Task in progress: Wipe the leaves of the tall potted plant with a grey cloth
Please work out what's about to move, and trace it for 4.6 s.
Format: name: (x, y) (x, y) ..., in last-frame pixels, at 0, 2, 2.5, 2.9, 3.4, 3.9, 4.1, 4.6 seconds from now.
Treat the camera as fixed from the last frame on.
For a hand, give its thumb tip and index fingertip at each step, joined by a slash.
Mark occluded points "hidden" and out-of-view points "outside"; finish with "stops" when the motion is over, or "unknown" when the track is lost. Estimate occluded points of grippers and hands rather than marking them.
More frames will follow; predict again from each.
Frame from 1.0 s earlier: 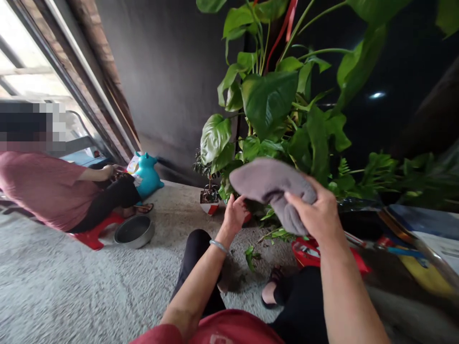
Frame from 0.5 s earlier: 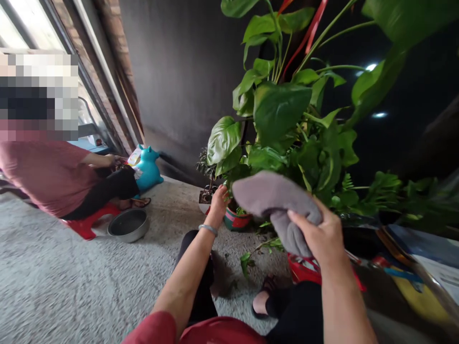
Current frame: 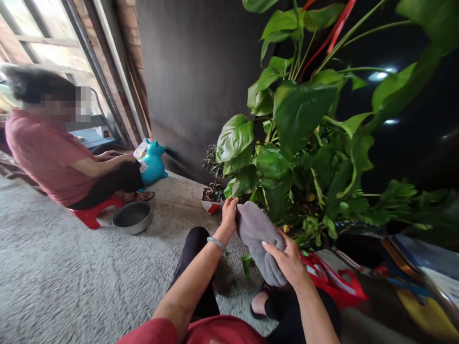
grey cloth: (260, 239) (259, 209) (275, 194) (289, 180) (279, 143) (287, 152) (252, 224) (267, 245)
left hand: (238, 199)/(235, 197) (238, 167)/(235, 167) (175, 209)/(176, 207) (215, 163)/(222, 167) (234, 165)/(229, 164) (232, 167)/(232, 168) (240, 173)/(248, 177) (247, 184)/(256, 189)
right hand: (265, 241)/(265, 229) (255, 208)/(262, 201) unknown

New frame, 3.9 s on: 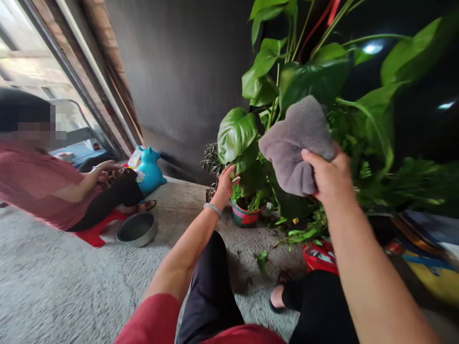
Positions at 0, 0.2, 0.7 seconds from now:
grey cloth: (298, 143) (268, 226) (287, 246)
left hand: (236, 166)/(235, 167) (244, 172)/(253, 175) (253, 182)/(263, 185)
right hand: (293, 161)/(296, 153) (273, 217)/(274, 205) (300, 236)/(302, 240)

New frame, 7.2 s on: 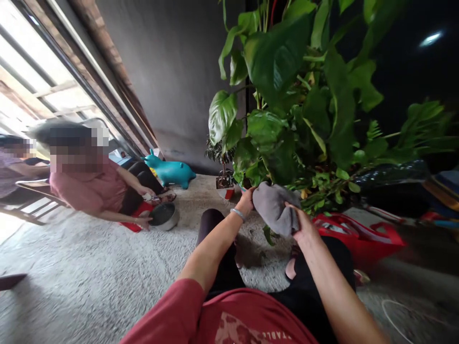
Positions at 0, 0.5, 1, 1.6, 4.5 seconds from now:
grey cloth: (277, 207) (268, 203) (275, 206) (298, 164) (314, 206)
right hand: (281, 198)/(284, 200) (273, 188)/(275, 189) (279, 192)/(284, 192) (305, 162)/(310, 148) (316, 185)/(322, 181)

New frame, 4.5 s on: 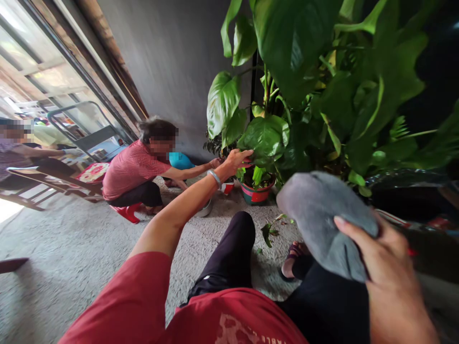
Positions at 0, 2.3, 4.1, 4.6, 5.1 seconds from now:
grey cloth: (326, 220) (297, 126) hidden hidden outside
right hand: (332, 196)/(339, 191) (305, 150)/(316, 124) unknown

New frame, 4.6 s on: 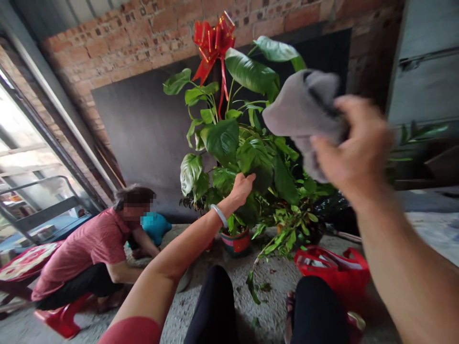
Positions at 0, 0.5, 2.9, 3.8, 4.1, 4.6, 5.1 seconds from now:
grey cloth: (307, 115) (312, 140) (267, 221) (213, 172) (232, 194) (233, 200) (229, 190)
left hand: (254, 173)/(254, 177) (253, 177)/(252, 180) (184, 179)/(187, 182) (207, 188)/(202, 188) (203, 189)/(199, 189) (203, 192)/(199, 194) (209, 191)/(206, 193)
right hand: (315, 148)/(323, 117) (317, 158)/(323, 139) (280, 218)/(277, 200) (226, 181)/(224, 167) (241, 191)/(236, 176) (239, 197)/(234, 183) (236, 193)/(231, 176)

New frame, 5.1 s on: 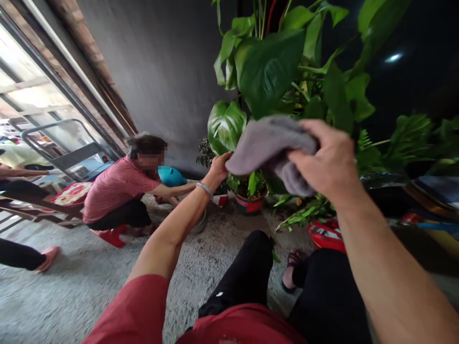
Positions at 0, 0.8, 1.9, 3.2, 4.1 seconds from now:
grey cloth: (274, 150) (279, 168) (261, 131) (312, 181) (309, 197)
left hand: (236, 150)/(231, 152) (234, 157)/(229, 155) (245, 154)/(245, 153) (247, 186)/(247, 178) (254, 156)/(267, 161)
right hand: (285, 155)/(282, 131) (289, 166)/(290, 145) (271, 156)/(271, 137) (323, 184)/(335, 163) (319, 188)/(321, 169)

